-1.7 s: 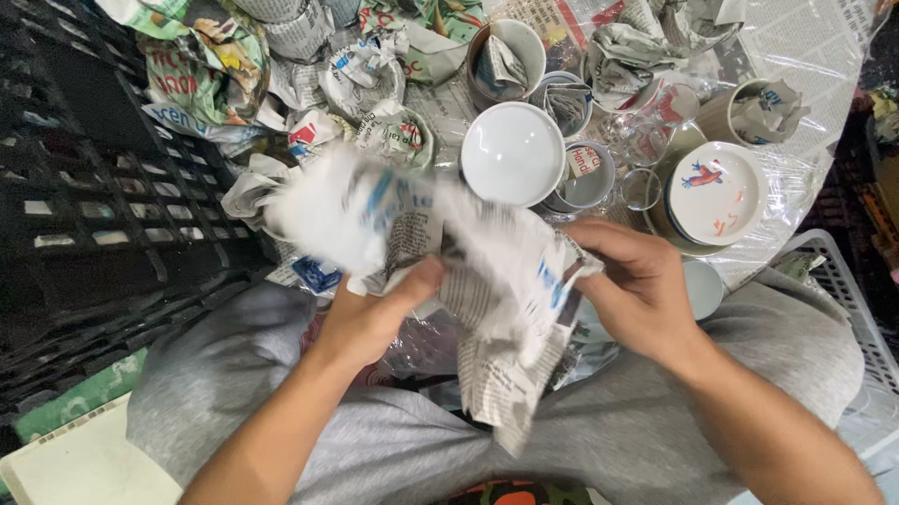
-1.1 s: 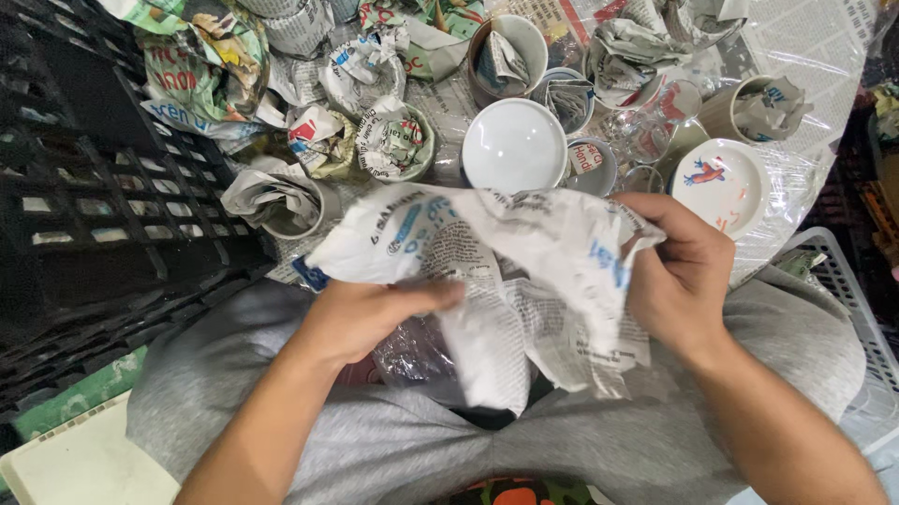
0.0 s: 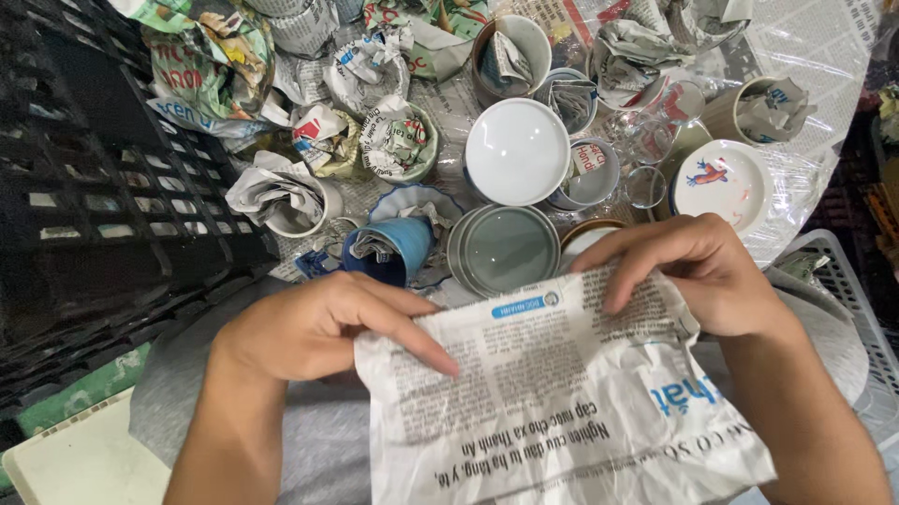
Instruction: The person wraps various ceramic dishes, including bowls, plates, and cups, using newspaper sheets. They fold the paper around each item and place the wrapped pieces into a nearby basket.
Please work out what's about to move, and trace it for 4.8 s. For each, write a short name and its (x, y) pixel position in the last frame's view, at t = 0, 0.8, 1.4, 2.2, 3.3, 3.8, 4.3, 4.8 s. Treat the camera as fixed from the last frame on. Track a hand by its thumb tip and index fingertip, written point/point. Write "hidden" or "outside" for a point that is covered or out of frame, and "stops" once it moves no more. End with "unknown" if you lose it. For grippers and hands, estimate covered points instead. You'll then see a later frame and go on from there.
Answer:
newspaper sheet with black headline: (555, 400) (516, 383) (504, 258) (519, 307) (519, 333) (514, 300) (519, 296) (483, 317)
left hand: (391, 375)/(445, 362) (476, 396)/(527, 353) (477, 326)/(491, 240) (454, 302)/(464, 268) (486, 346)/(480, 309) (485, 315)/(476, 278) (500, 345)/(520, 322) (460, 305)/(484, 297)
right hand: (626, 301)/(618, 303) (550, 313)/(541, 290) (549, 337)/(540, 253) (558, 304)/(570, 281) (525, 319)/(514, 261) (539, 307)/(542, 245) (541, 298)/(543, 227) (509, 350)/(489, 302)

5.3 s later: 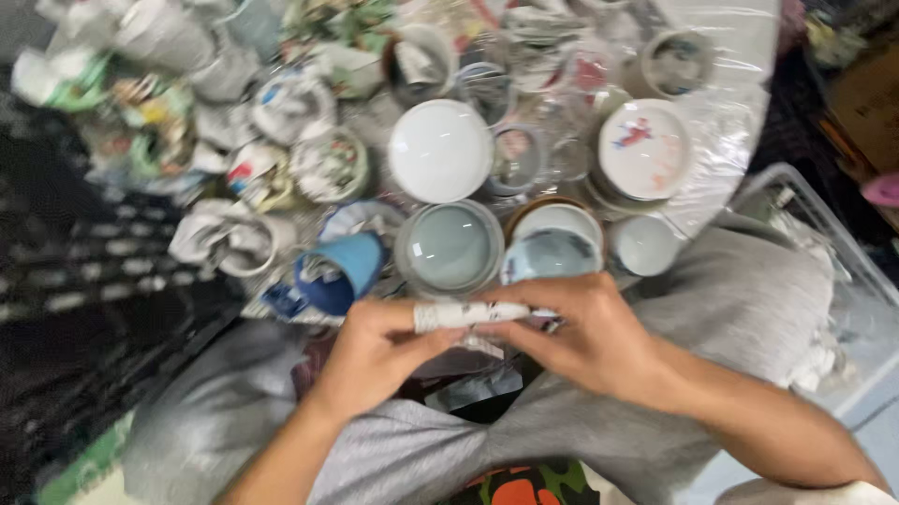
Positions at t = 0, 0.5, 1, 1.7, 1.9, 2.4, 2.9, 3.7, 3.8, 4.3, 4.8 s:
newspaper sheet with black headline: (475, 314) outside (762, 340) hidden hidden hidden hidden hidden hidden hidden hidden
newspaper sheet with blue headline: outside outside outside outside outside outside outside (430, 316) (440, 323) (443, 317) (416, 263)
small tan bowl with white interior: hidden hidden hidden hidden hidden hidden hidden hidden hidden (410, 321) (318, 266)
left hand: (451, 335)/(464, 315) (450, 354)/(462, 375) (518, 402)/(533, 401) (571, 431)/(585, 400) (539, 412)/(559, 380) (387, 361)/(442, 299) (365, 311)/(425, 248) (364, 397)/(421, 255) (361, 401)/(427, 257) (330, 314)/(406, 252) (221, 283)/(319, 225)
right hand: (495, 329)/(479, 296) outside (765, 361)/(772, 346) (736, 311)/(734, 310) (781, 286)/(781, 285) (655, 18)/outside outside (462, 383)/(419, 348) (468, 388)/(418, 341) (485, 436)/(476, 374) (470, 374)/(491, 334)

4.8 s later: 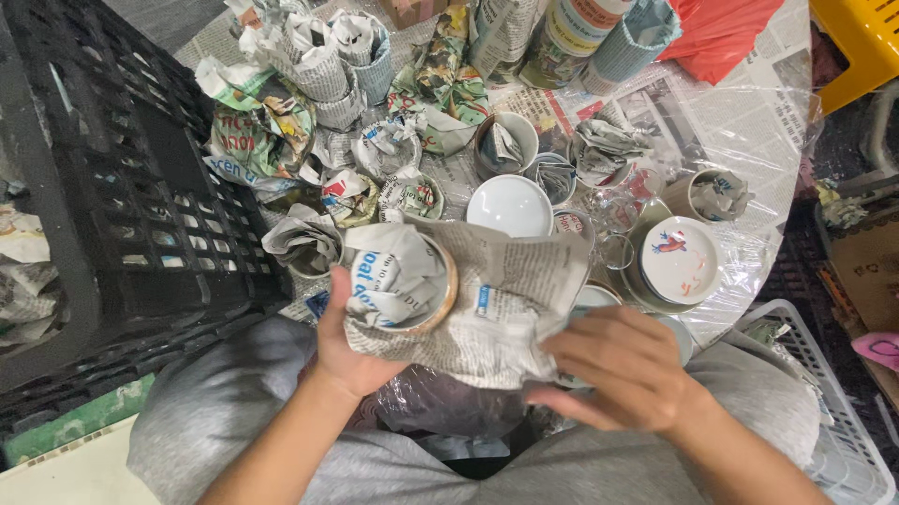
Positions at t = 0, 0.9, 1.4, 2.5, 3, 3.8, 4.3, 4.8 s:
newspaper sheet with blue headline: (471, 302) (514, 354) (516, 372) (516, 418) (501, 412) (500, 453) stops
small tan bowl with white interior: (405, 281) (504, 361) (503, 382) (512, 404) (555, 412) (675, 172) (683, 149) (653, 165)
left hand: (333, 273)/(410, 250) (478, 387)/(494, 298) (475, 371)/(495, 308) (480, 337)/(520, 359) (492, 357)/(526, 350) (500, 429)/(517, 408) (493, 436)/(506, 415) (500, 435)/(509, 409)
right hand: (529, 388)/(560, 355) (530, 340)/(531, 299) (549, 363)/(550, 349) (535, 383)/(525, 344) (569, 366)/(565, 340) (716, 165)/(722, 163) (724, 150)/(725, 152) (682, 159)/(692, 158)

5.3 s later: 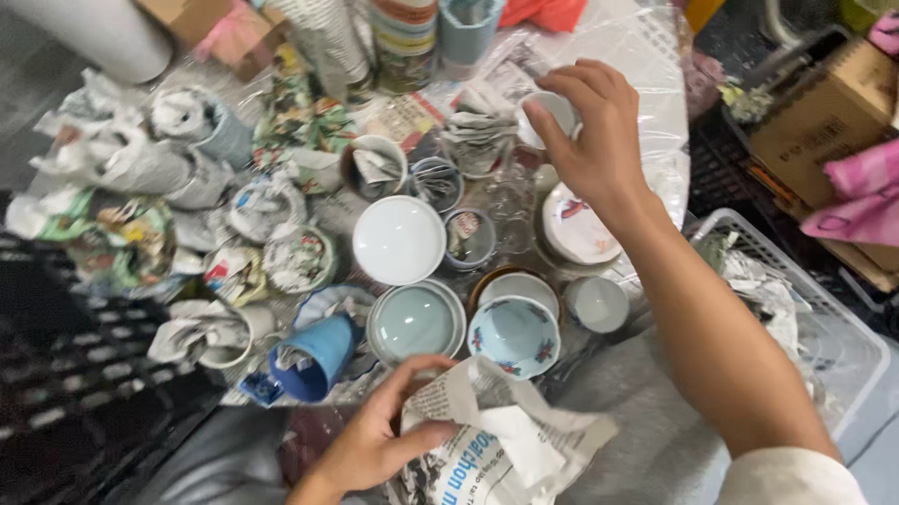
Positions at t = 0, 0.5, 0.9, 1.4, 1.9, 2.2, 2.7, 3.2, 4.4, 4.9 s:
newspaper sheet with blue headline: (499, 435) (369, 368) (392, 348) (394, 372) (380, 353) (368, 350) (354, 336) (391, 395) (412, 443) (396, 382)
left hand: (447, 435)/(448, 363) (318, 389)/(227, 329) (308, 386)/(294, 332) (318, 383)/(308, 377) (346, 391)/(344, 354) (337, 424)/(286, 327) (333, 405)/(312, 349) (340, 434)/(325, 384) (366, 480)/(413, 456) (401, 458)/(403, 438)
right hand: (532, 111)/(544, 84) (418, 351)/(391, 237) (436, 292)/(428, 290) (416, 349)/(404, 303) (415, 315)/(410, 252) (433, 310)/(427, 302) (422, 364)/(386, 303) (428, 338)/(418, 307) (434, 432)/(426, 381) (419, 335)/(424, 313)

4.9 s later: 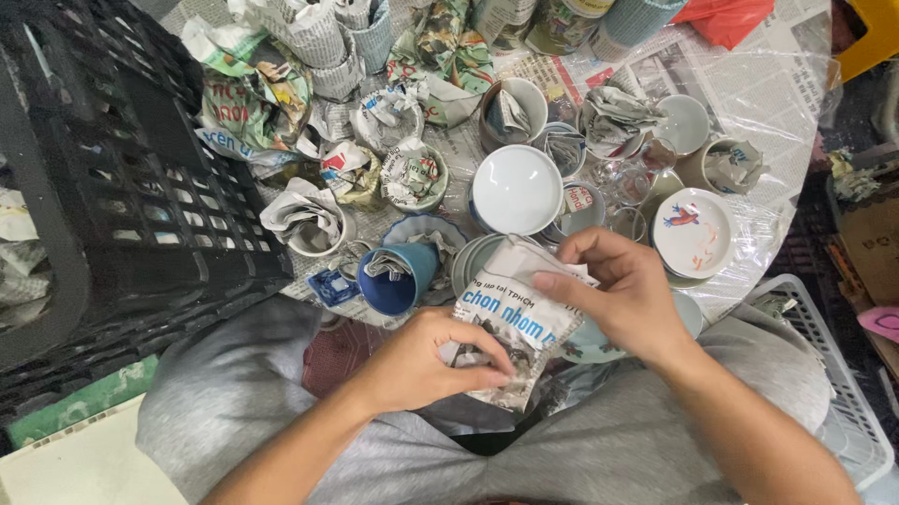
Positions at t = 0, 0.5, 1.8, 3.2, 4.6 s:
newspaper sheet with blue headline: (513, 317) (483, 326) (472, 374) outside hidden
left hand: (499, 384)/(505, 368) (471, 375)/(484, 315) (474, 352)/(489, 318) outside (751, 497)/outside
right hand: (546, 286)/(558, 268) (504, 387)/(495, 357) (525, 410)/(504, 387) outside outside

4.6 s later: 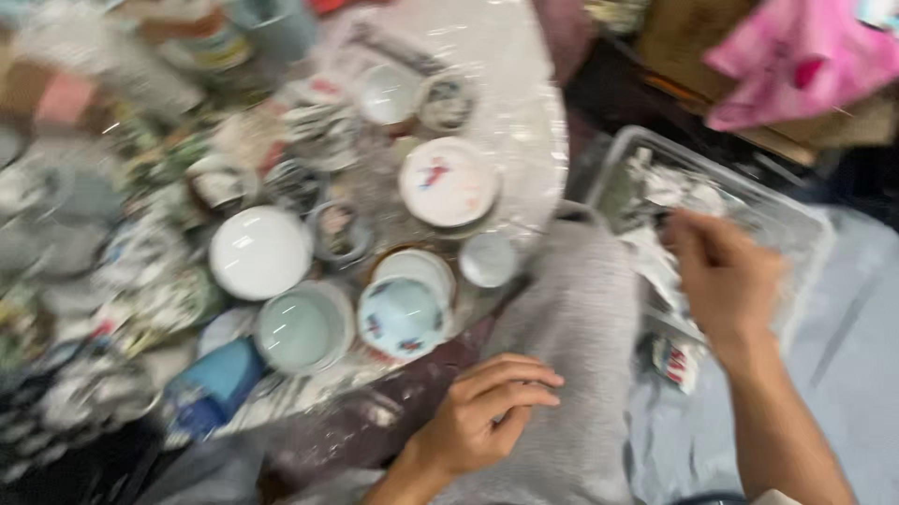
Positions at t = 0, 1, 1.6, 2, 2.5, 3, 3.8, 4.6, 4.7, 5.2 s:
tall cup wrapped in pale blue newspaper: (274, 28) (268, 6) (263, 169) (267, 293) (302, 290) (280, 402) (258, 412) (256, 377) (262, 377) (245, 389)
left hand: (531, 399)/(549, 397) (108, 390)/(104, 382) (116, 395)/(86, 346) (166, 398)/(85, 341) (125, 434)/(33, 367) (246, 443)/(170, 384) (223, 448)/(154, 395) (188, 426)/(132, 379) (192, 427)/(130, 380) (178, 439)/(107, 388)
right hand: (682, 238)/(680, 231) (245, 49)/(253, 30) (241, 237)/(224, 213) (290, 340)/(266, 331) (310, 338)/(292, 343) (259, 486)/(202, 482) (261, 461)/(243, 454) (263, 415)/(218, 400) (271, 410)/(228, 398) (256, 461)/(236, 420)

